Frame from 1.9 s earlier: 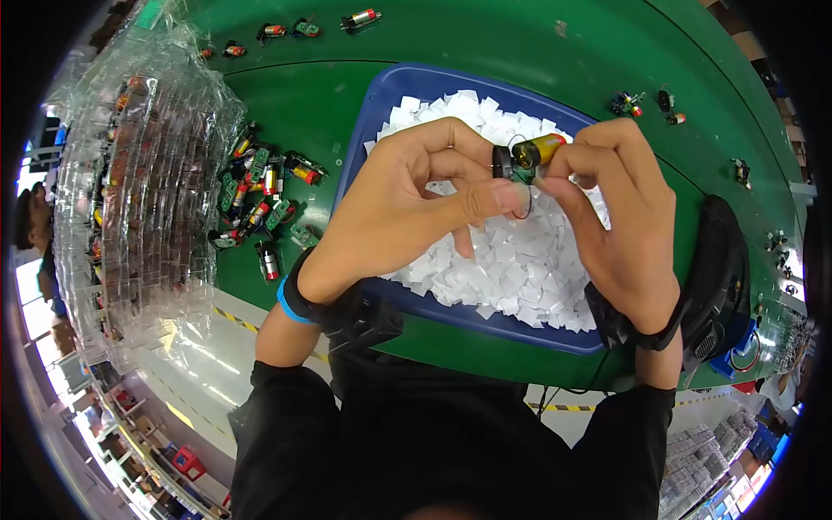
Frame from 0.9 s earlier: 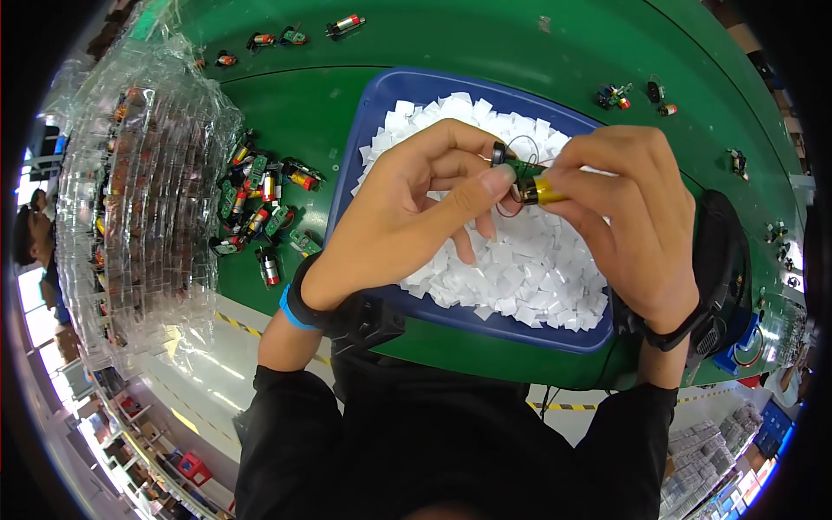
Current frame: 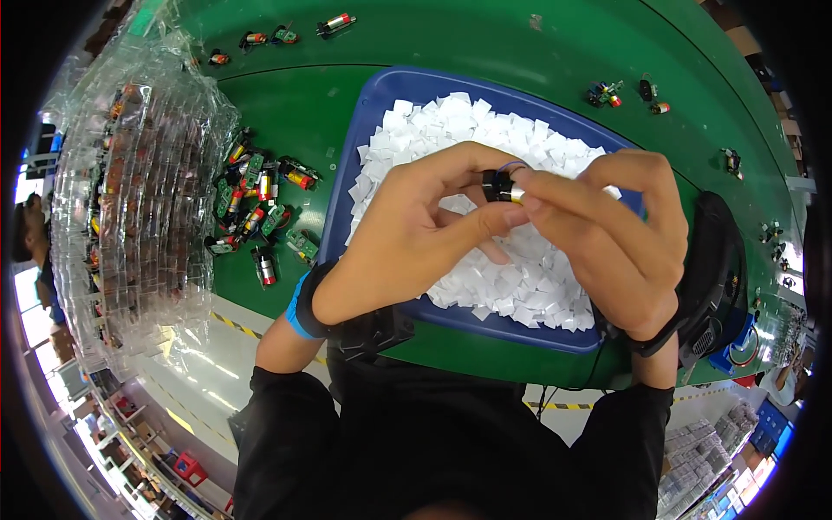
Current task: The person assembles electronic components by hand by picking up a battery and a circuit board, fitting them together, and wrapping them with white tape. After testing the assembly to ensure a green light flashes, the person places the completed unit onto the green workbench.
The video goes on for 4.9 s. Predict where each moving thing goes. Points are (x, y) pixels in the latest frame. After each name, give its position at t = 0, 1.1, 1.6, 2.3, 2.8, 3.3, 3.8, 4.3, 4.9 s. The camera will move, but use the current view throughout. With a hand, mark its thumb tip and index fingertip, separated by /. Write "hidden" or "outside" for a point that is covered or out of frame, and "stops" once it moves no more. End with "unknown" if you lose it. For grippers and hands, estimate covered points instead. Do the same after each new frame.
battery and circuit board assembly: (510, 188) (468, 177) (476, 191) (428, 14) stops
battery and circuit board assembly: (603, 95) (603, 95) (603, 95) (603, 95) (600, 87) (628, 160) (596, 165) (581, 165) (553, 198)
left hand: (517, 214)/(527, 166) (453, 196)/(455, 156) (473, 203)/(470, 183) (429, 20)/(407, 7) (578, 100)/(564, 84) (578, 202)/(580, 177) (548, 245)/(554, 196) (530, 234)/(539, 197) (529, 248)/(530, 195)
right hand: (548, 215)/(555, 196) (496, 204)/(510, 174) (512, 223)/(523, 200) (564, 221)/(578, 197) (590, 211)/(603, 193) (618, 197)/(632, 172) (610, 207)/(613, 190) (599, 211)/(599, 195) (582, 233)/(585, 216)

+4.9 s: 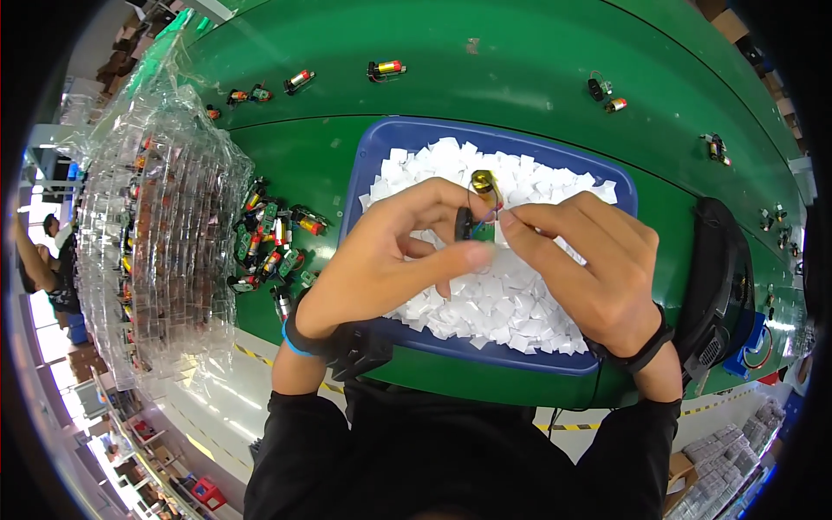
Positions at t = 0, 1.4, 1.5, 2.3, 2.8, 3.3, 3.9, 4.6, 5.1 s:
battery and circuit board assembly: (478, 213) (495, 248) (493, 242) (481, 252) (484, 245) (487, 228) (492, 249) (481, 258) (397, 82)
left hand: (480, 259)/(481, 214) (475, 242)/(474, 223) (466, 236)/(465, 216) (482, 273)/(496, 221) (477, 264)/(495, 226) (479, 252)/(487, 206) (490, 266)/(488, 218) (494, 267)/(505, 245) (408, 68)/(393, 42)
right hand: (530, 240)/(522, 224) (510, 264)/(512, 221) (513, 260)/(518, 219) (521, 285)/(512, 264) (515, 264)/(512, 240) (529, 271)/(552, 234) (505, 272)/(518, 247) (512, 288)/(514, 248) (535, 301)/(530, 244)

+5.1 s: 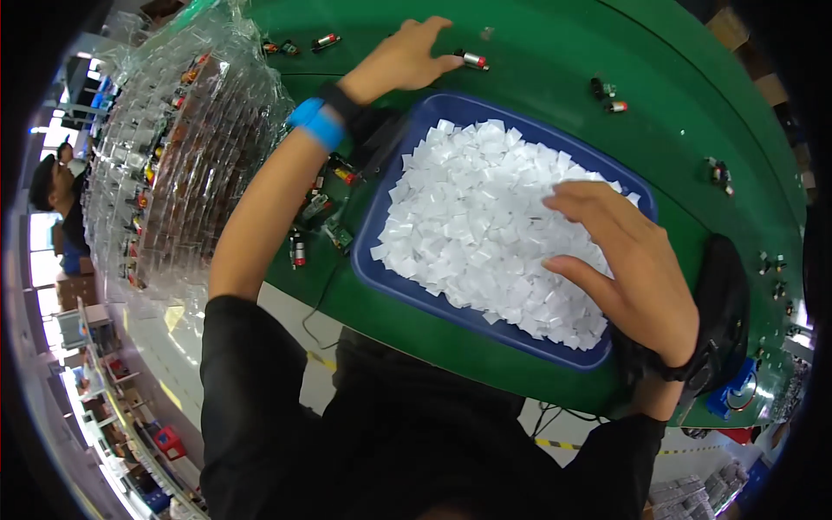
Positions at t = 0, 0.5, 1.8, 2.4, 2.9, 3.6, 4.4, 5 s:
battery and circuit board assembly: (342, 169) (350, 144) (549, 204) (534, 173) (526, 174) (525, 202) (542, 235) (550, 233)
left hand: (458, 49)/(446, 26) (343, 156)/(341, 137) (519, 229)/(550, 193) (528, 208)/(540, 184) (512, 213)/(516, 191) (501, 206)/(500, 192) (522, 215)/(540, 216) (532, 236)/(560, 217)
right hand: (560, 255)/(562, 198) (546, 274)/(543, 236) (570, 199)/(574, 172) (567, 225)/(565, 196) (555, 232)/(553, 212) (567, 206)/(582, 177) (562, 256)/(567, 242) (572, 258)/(576, 245)

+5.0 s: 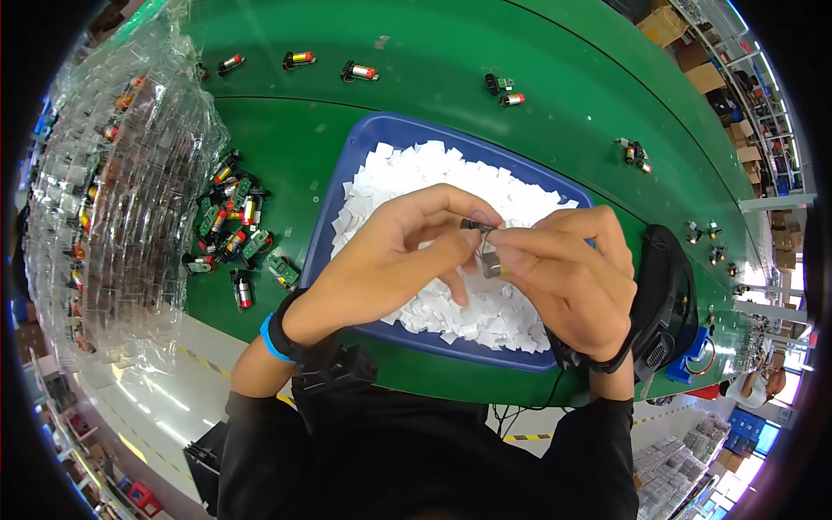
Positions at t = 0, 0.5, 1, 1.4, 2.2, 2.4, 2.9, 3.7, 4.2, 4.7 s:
battery and circuit board assembly: (485, 247) (480, 239) (514, 224) (534, 229) (518, 231) (507, 205) (468, 125) (429, 61) stops
battery and circuit board assembly: (503, 88) (503, 88) (503, 88) (503, 88) (503, 88) (503, 88) (503, 88) (528, 224) (498, 214) (489, 216)
left hand: (468, 250)/(493, 228) (478, 272)/(499, 226) (484, 257)/(493, 202) (476, 260)/(481, 200) (483, 251)/(493, 199) (480, 207)/(485, 188) (441, 82)/(413, 65) (493, 228)/(507, 205) (456, 237)/(471, 211) (476, 244)/(473, 216)
right hand: (508, 265)/(511, 255) (517, 252)/(518, 244) (518, 273)/(545, 238) (510, 260)/(529, 230) (493, 262)/(501, 237) (496, 255)/(509, 228) (512, 243)/(533, 216) (525, 223)/(541, 202) (506, 252)/(513, 229) (502, 247)/(519, 233)

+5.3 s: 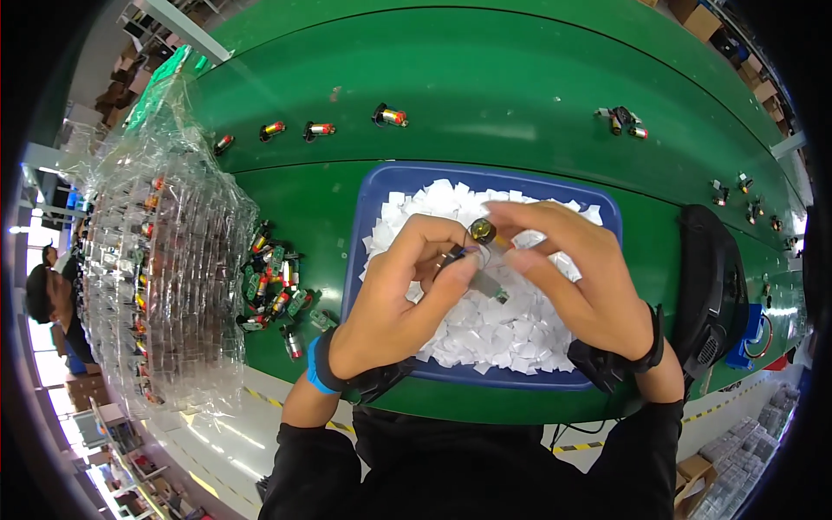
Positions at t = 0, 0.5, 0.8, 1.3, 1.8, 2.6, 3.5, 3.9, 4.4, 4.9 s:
battery and circuit board assembly: (477, 256) (490, 277) (501, 270) (486, 274) (472, 267) (494, 267) (481, 290) (488, 293) (414, 113) (392, 121)
left hand: (462, 258)/(460, 239) (470, 275)/(480, 250) (479, 272)/(485, 252) (473, 261)/(487, 249) (478, 289)/(497, 252) (487, 293)/(489, 239) (493, 315)/(505, 287) (502, 312)/(503, 289) (437, 125)/(414, 125) (318, 317)/(320, 299)
right hand: (514, 254)/(507, 218) (508, 285)/(498, 254) (523, 277)/(513, 249) (520, 295)/(515, 280) (512, 285)/(501, 279) (508, 304)/(518, 271) (521, 301)/(501, 286) (522, 313)/(501, 278) (603, 247)/(603, 224) (597, 247)/(598, 236)

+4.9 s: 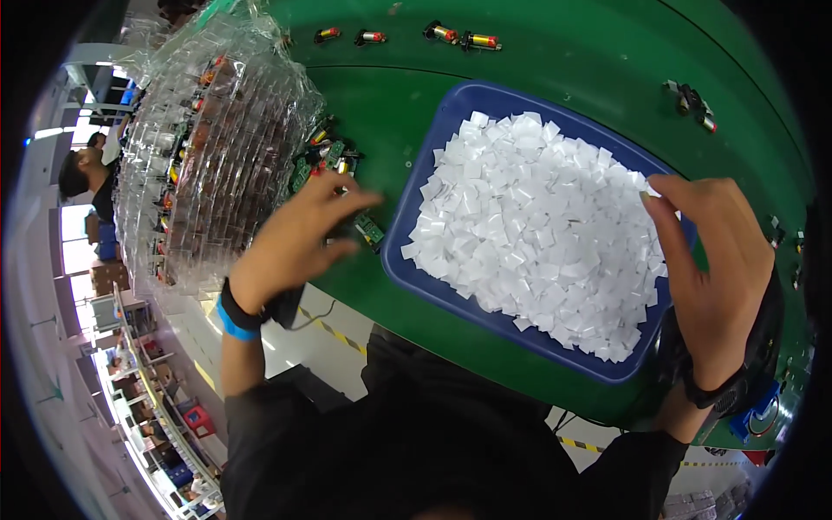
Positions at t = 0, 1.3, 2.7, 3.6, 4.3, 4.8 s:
battery and circuit board assembly: (368, 231) (564, 203) (504, 179) (523, 187) (543, 224) (549, 237)
left hand: (360, 214)/(367, 194) (542, 211)/(564, 180) (533, 213)/(540, 182) (543, 217)/(546, 191) (558, 235)/(551, 228) (558, 234)/(558, 224)
right hand: (664, 204)/(668, 188) (592, 223)/(595, 182) (563, 237)/(578, 225) (599, 213)/(619, 204) (590, 245)/(602, 217) (589, 258)/(603, 226)

